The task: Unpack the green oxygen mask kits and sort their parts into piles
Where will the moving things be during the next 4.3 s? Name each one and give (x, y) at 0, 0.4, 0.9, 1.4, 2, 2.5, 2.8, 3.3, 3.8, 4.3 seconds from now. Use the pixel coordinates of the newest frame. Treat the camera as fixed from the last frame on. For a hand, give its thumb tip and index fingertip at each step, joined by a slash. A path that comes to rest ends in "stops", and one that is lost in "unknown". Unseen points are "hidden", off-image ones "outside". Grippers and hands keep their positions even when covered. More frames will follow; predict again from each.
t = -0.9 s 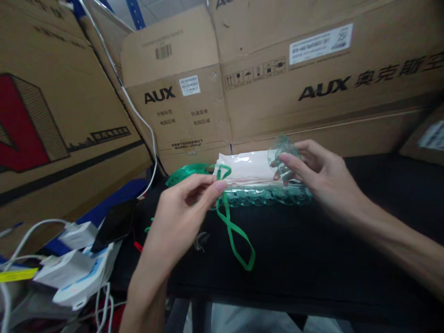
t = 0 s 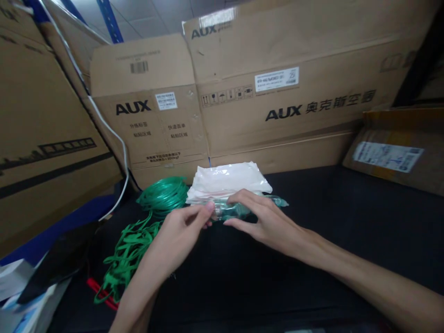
clear green oxygen mask: (229, 210) (230, 206) (232, 212) (238, 211) (237, 215) (242, 217) (247, 221) (254, 247) (254, 269) (262, 264)
metal nose clip: hidden (218, 203) (223, 208) (230, 200) (229, 203) (233, 204) (235, 211) (238, 242) (238, 260) (183, 264)
left hand: (215, 204)/(214, 224) (218, 202)/(225, 201) (222, 209)/(221, 204) (227, 208)/(224, 207) (228, 209)/(229, 213) (231, 211)/(231, 214) (235, 215)/(232, 201) (244, 252)/(249, 228) (240, 272)/(246, 250) (187, 276)/(193, 248)
right hand: (226, 224)/(221, 208) (229, 206)/(223, 198) (230, 212)/(216, 196) (233, 202)/(220, 191) (232, 209)/(220, 211) (237, 205)/(224, 212) (237, 204)/(230, 220) (248, 263)/(241, 236) (256, 281)/(244, 275) (271, 275)/(255, 256)

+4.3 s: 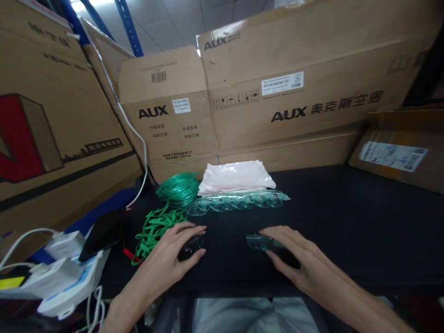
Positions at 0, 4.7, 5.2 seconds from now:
right hand: (270, 252)/(257, 237) (336, 225)/(327, 209) (327, 224)/(316, 210)

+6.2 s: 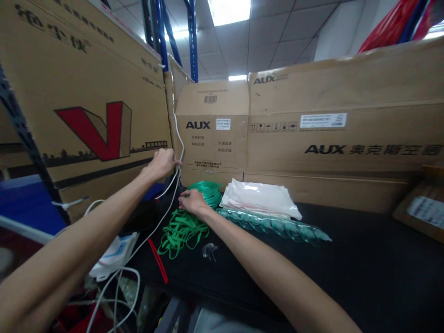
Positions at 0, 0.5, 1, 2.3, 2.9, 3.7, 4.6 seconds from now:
white charging cable: (161, 222) (160, 225) (182, 216) stops
clear green oxygen mask: (217, 218) (217, 218) (217, 218) (226, 213) (215, 196) (265, 221) (259, 228)
left hand: (181, 163)/(176, 161) (184, 176)/(181, 171) unknown
right hand: (172, 200)/(175, 198) (241, 229)/(231, 220) (291, 249)/(279, 247) (327, 236)/(316, 221) (310, 230)/(301, 216) (280, 216)/(268, 210) (260, 223)/(255, 220)

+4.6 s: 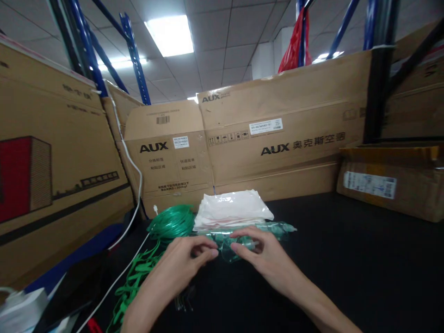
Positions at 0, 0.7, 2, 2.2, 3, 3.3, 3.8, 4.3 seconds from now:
clear green oxygen mask: (232, 248) (234, 252) (240, 266) (242, 266) (245, 267) (244, 263) (241, 257) (241, 256)
metal nose clip: hidden hidden (221, 282) (228, 291) hidden hidden hidden hidden
left hand: (219, 253)/(220, 253) (186, 291)/(189, 287) (206, 281)/(221, 273) (220, 293)/(226, 279) (233, 274)/(235, 278) (238, 269)/(235, 265) (237, 264)/(234, 254) (234, 264)/(235, 252)
right hand: (231, 243)/(228, 239) (229, 249)/(225, 245) (229, 259)/(230, 252) (229, 258)/(231, 252) (232, 256)/(233, 252) (231, 251)/(234, 255) (231, 243)/(233, 249) (232, 241)/(234, 248)

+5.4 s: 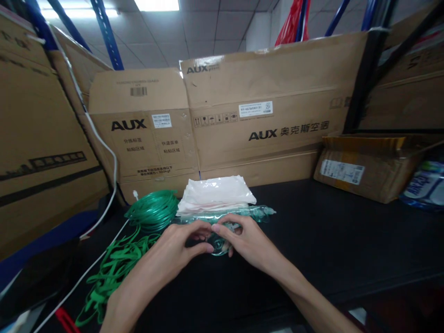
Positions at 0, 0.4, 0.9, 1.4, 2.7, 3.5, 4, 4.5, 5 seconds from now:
clear green oxygen mask: (221, 240) (219, 238) (219, 230) (223, 217) (221, 226) (220, 230) (223, 232) (228, 234) (227, 236)
metal nose clip: hidden hidden hidden hidden hidden (213, 226) (216, 227) (220, 230) (222, 231)
left hand: (214, 247)/(217, 235) (212, 245)/(216, 233) (210, 234)/(210, 225) (214, 215)/(218, 211) (209, 227)/(209, 223) (209, 234)/(205, 226) (213, 235)/(215, 229) (218, 235)/(216, 242) (215, 235)/(214, 238)
right hand: (211, 226)/(212, 232) (211, 224)/(213, 229) (216, 220)/(213, 223) (226, 219)/(226, 198) (222, 222)/(218, 223) (220, 226)/(218, 229) (222, 230)/(219, 233) (227, 236)/(223, 236) (225, 233)/(223, 238)

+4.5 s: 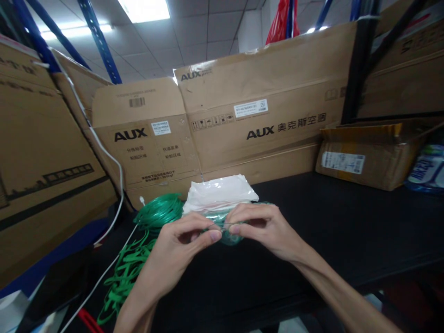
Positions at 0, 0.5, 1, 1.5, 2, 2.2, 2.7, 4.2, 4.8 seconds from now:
clear green oxygen mask: (230, 231) (229, 233) (229, 231) (228, 236) (220, 233) (221, 238) (223, 238) (223, 248) (223, 242)
metal nose clip: (223, 228) (224, 229) (227, 228) (220, 237) (220, 245) (221, 254) (226, 252) (227, 261) (224, 256)
left hand: (221, 233)/(220, 239) (218, 233)/(217, 236) (222, 235)/(222, 237) (218, 243)/(216, 244) (215, 241)/(215, 247) (215, 244)/(218, 257) (216, 241)/(219, 249) (222, 256)/(222, 251) (214, 240)/(217, 251)
right hand: (229, 233)/(226, 233) (226, 230)/(225, 236) (228, 226)/(227, 231) (224, 250)/(223, 237) (220, 247)/(219, 247) (223, 254)/(221, 259) (228, 247)/(222, 258) (230, 256)/(226, 263) (227, 258)/(223, 262)

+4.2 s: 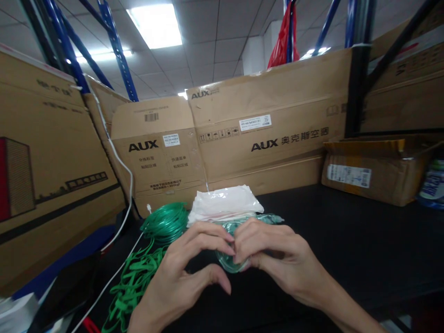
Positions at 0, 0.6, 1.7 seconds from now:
clear green oxygen mask: (232, 256) (232, 251) (231, 225)
metal nose clip: (236, 269) (232, 264) (217, 229)
left hand: (230, 265)/(231, 259) (222, 249)/(225, 259) (226, 231)/(225, 235)
right hand: (238, 264)/(235, 271) (235, 267)/(232, 270) (231, 239)/(229, 208)

